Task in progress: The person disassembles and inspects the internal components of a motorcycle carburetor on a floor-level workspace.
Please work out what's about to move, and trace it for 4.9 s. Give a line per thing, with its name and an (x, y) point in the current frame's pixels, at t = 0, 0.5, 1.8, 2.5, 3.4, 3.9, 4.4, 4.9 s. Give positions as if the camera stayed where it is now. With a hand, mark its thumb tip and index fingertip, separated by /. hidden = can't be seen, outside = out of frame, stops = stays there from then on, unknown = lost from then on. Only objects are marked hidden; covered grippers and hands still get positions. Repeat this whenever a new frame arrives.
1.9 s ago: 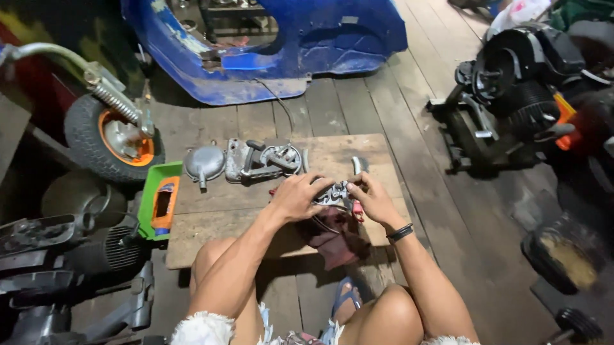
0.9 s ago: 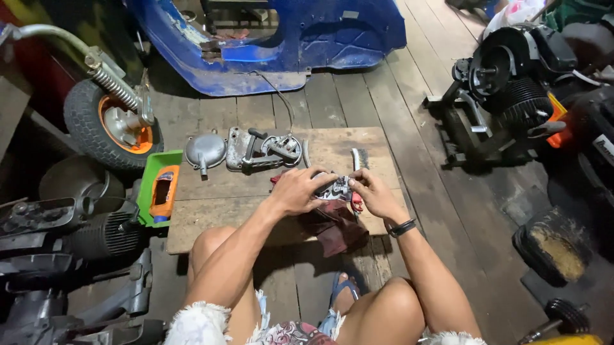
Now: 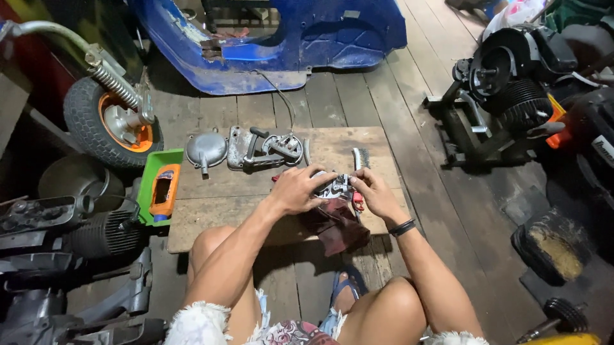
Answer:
small silver carburetor body: (335, 188) (334, 188) (316, 182) (301, 182) (302, 182) (300, 182) (298, 179) (294, 180)
left hand: (324, 203)/(334, 175) (324, 204)/(334, 175) (307, 200)/(316, 170) (297, 200)/(301, 169) (296, 200)/(300, 170) (295, 199)/(299, 170) (295, 197)/(298, 168) (292, 197)/(296, 166)
right hand: (350, 180)/(349, 180) (355, 179)/(353, 184) (332, 173)/(331, 173) (318, 172)/(318, 170) (325, 166)/(325, 182) (316, 171)/(316, 176) (317, 161)/(321, 179) (313, 155)/(317, 168)

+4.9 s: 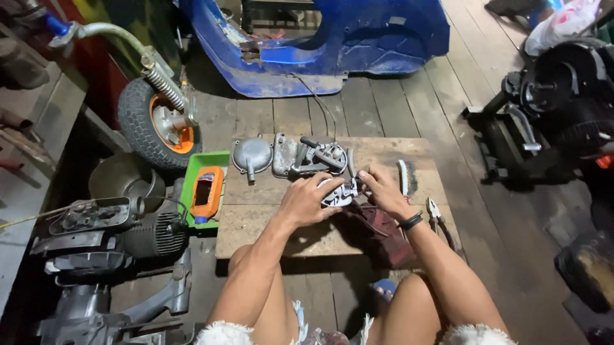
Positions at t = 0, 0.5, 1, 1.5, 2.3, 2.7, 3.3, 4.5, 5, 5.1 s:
small silver carburetor body: (339, 194) (327, 183) (330, 186) (333, 186) (334, 187) stops
left hand: (337, 211)/(342, 180) (329, 199)/(328, 171) (332, 202)/(331, 174) (332, 203)/(334, 175) (333, 202)/(335, 174) (333, 203)/(336, 176) (334, 210)/(338, 184) (335, 210)/(341, 179) stops
right hand: (359, 169)/(361, 182) (347, 171)/(342, 164) (347, 176)/(346, 170) (348, 177)/(347, 174) (350, 175)/(351, 169) (350, 176)/(349, 172) (345, 185)/(347, 184) (351, 180)/(350, 175) (352, 184)/(349, 170) (352, 177)/(349, 171)

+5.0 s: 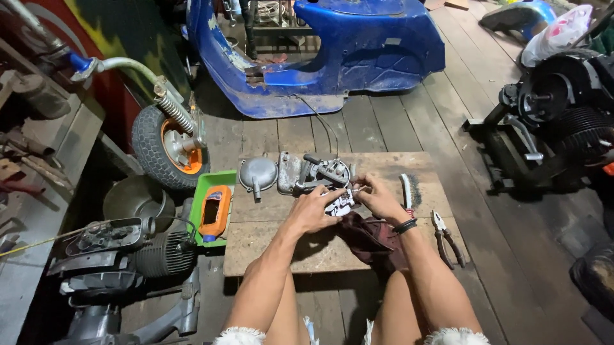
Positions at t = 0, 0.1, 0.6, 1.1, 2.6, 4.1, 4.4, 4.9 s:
right hand: (355, 195)/(351, 182) (355, 188)/(352, 183) (354, 188)/(351, 184) (355, 191)/(351, 186) (354, 191)/(352, 186) (355, 196)/(356, 187) (355, 189)/(357, 198) (354, 192)/(356, 192)

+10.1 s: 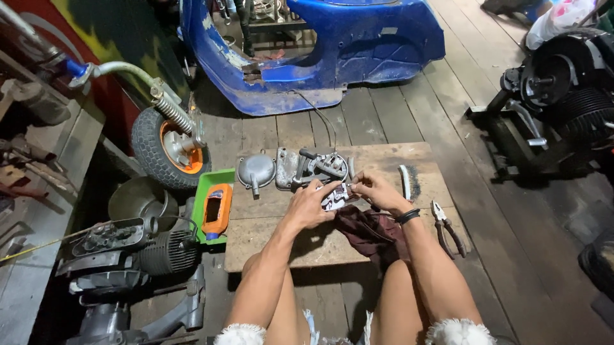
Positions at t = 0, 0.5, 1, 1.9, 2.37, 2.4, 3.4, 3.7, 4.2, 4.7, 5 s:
right hand: (351, 187)/(352, 185) (351, 187)/(350, 182) (348, 189)/(347, 184) (347, 186)/(353, 194) (346, 188)/(347, 190) (346, 187)/(347, 191) (344, 189)/(346, 191) (344, 189)/(345, 192) (344, 192)/(349, 202) stops

